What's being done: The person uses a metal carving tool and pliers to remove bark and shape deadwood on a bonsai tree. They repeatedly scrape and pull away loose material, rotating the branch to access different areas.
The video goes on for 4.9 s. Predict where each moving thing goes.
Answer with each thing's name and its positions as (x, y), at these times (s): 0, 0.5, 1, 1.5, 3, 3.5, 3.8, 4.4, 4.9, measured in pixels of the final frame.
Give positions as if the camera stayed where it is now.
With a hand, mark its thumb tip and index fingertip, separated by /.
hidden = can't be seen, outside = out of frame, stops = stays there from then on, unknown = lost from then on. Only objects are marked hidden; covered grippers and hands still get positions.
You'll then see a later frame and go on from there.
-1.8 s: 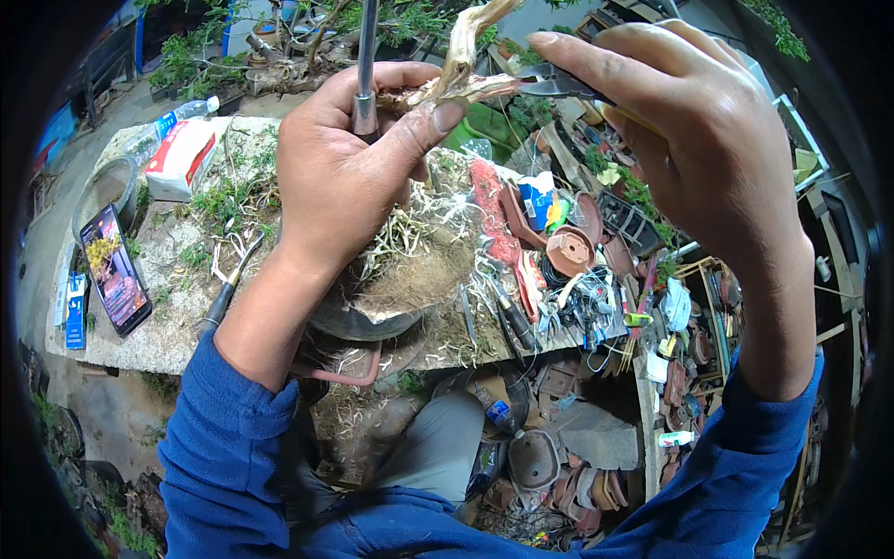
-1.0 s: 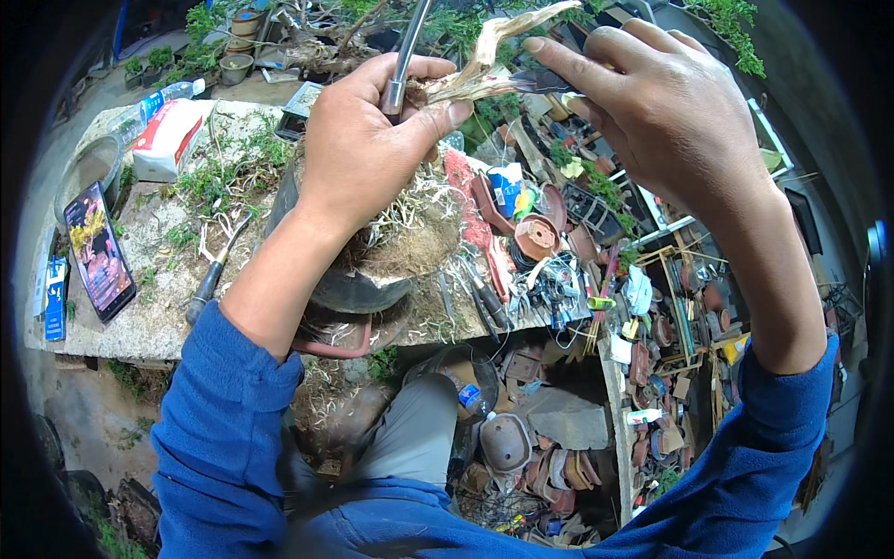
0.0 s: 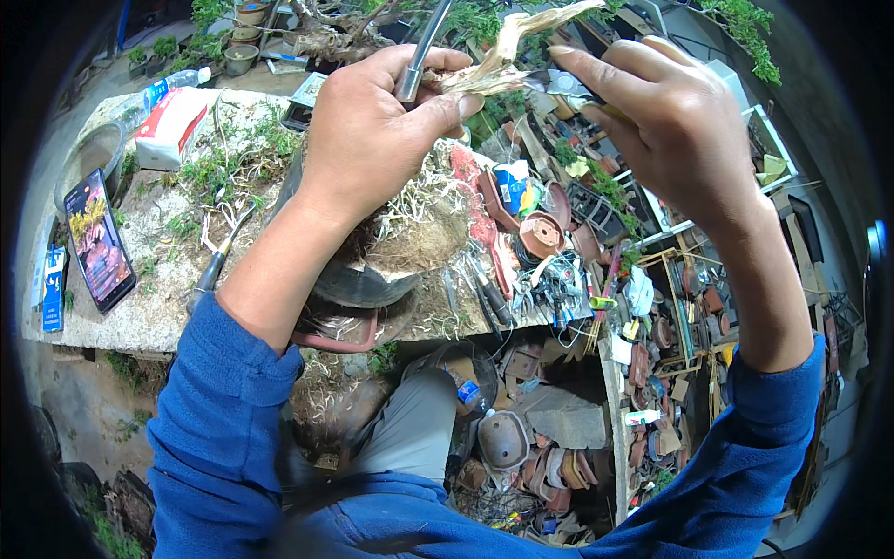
yellow-handled pliers: (580, 91) (606, 89) (555, 79) (511, 148) (554, 85) (534, 193) (538, 224) (535, 201) (507, 149)
hooked metal carving tool with black handle: (409, 82) (402, 85) (402, 81) (401, 89) (401, 96) (396, 96) (410, 68) (381, 74) (375, 80)
potted bonsai tree with deadwood branch: (487, 74) (483, 76) (482, 75) (483, 76) (483, 76) (482, 75) (485, 64) (473, 74) (466, 74)
left hand: (470, 104)/(460, 71) (464, 105)/(463, 70) (461, 108)/(461, 68) (461, 110)/(459, 63) (453, 116)/(460, 72) (456, 109)/(458, 67) (511, 87)/(457, 75) (462, 82)/(446, 70) (450, 82)/(446, 65)
right hand: (593, 104)/(546, 55) (620, 97)/(583, 52) (593, 93)/(581, 76) (555, 129)/(519, 105) (593, 86)/(548, 61) (553, 191)/(514, 151) (522, 239)/(506, 190) (555, 213)/(495, 180) (528, 155)/(458, 130)

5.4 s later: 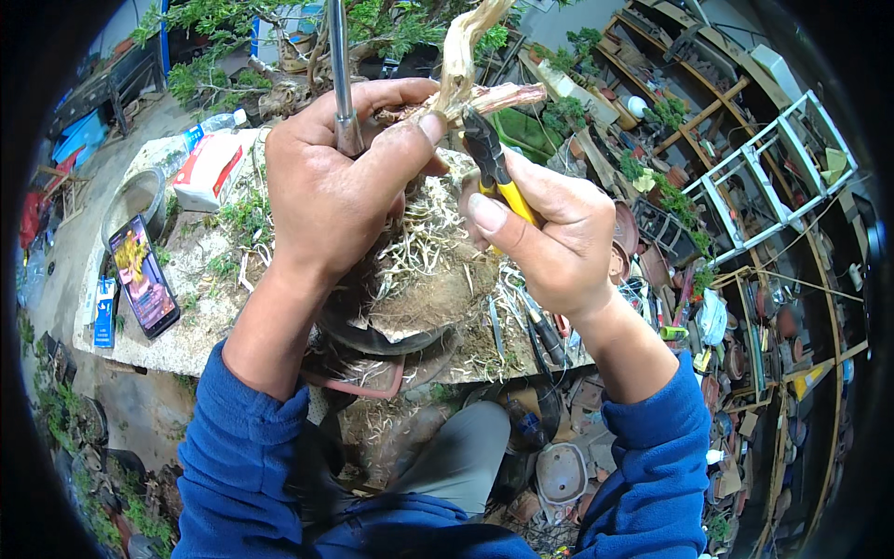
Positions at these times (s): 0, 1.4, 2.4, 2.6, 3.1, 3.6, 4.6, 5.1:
yellow-handled pliers: (500, 179) (496, 171) (505, 190) (510, 184) (493, 185) (516, 210) (616, 132) (581, 155)
hooked metal carving tool with black handle: (349, 134) (335, 140) (327, 147) (328, 147) (326, 149) (329, 150) (367, 142) (362, 144)
left hand: (431, 120)/(431, 95) (427, 149)/(414, 87) (414, 150)/(406, 92) (413, 149)/(404, 93) (408, 149)/(404, 96) (412, 154)/(407, 90) (433, 163)/(439, 94) (430, 165)/(437, 94)
right hand: (476, 207)/(464, 172) (480, 209)/(448, 162) (501, 214)/(456, 172) (491, 221)/(465, 165) (505, 207)/(450, 159) (517, 252)/(476, 188) (608, 166)/(599, 179) (597, 188)/(564, 118)

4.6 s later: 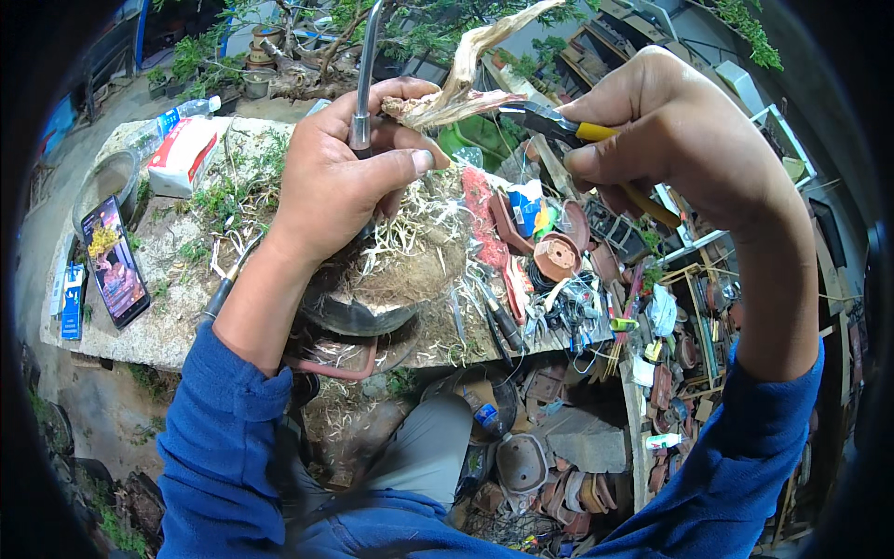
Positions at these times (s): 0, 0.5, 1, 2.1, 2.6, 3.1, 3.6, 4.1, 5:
yellow-handled pliers: (584, 136) (552, 154) (497, 220) (490, 275) (480, 310) (483, 303) (513, 300) stops
hooked metal carving tool with black handle: (360, 131) (355, 132) (346, 131) (336, 140) (322, 112) (322, 115) (276, 191) (293, 200) (434, 276)
left hand: (420, 154)/(428, 94) (417, 156)/(427, 94) (416, 160)/(417, 90) (416, 172)/(394, 83) (368, 116)/(385, 74) (388, 124)/(382, 85) (331, 166)/(335, 115) (358, 176)/(359, 127) (418, 220)/(376, 89)
right hand: (575, 162)/(566, 173) (561, 182)/(540, 123) (511, 234)/(511, 166) (484, 287)/(487, 233) (475, 323)/(485, 297) (467, 318)/(476, 292) (407, 140)/(404, 140) (423, 125)/(415, 146) (423, 312)/(436, 226)

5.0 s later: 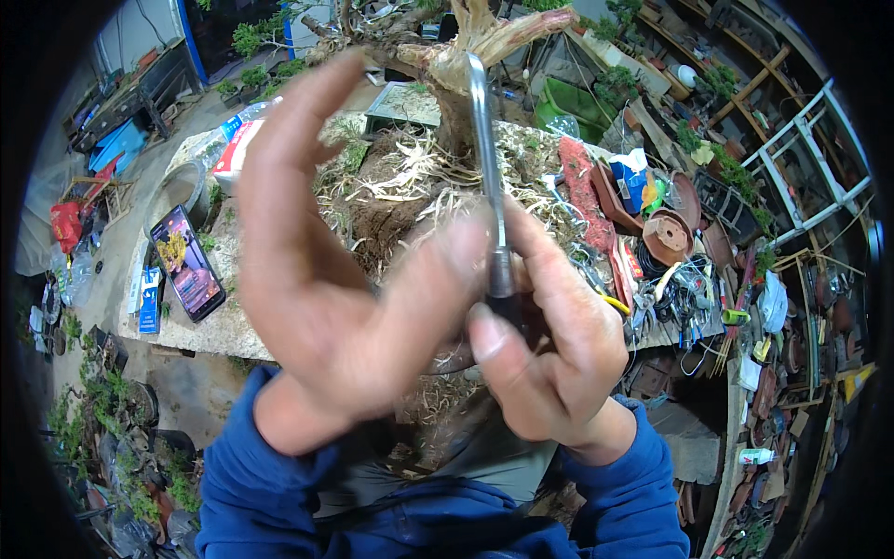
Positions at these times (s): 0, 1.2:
hooked metal carving tool with black handle: (500, 271) (555, 237)
potted bonsai tree with deadwood branch: (468, 56) (487, 46)
left hand: (453, 204)/(369, 51) (465, 74)/(461, 37)
right hand: (488, 316)/(499, 207) (556, 245)/(541, 157)

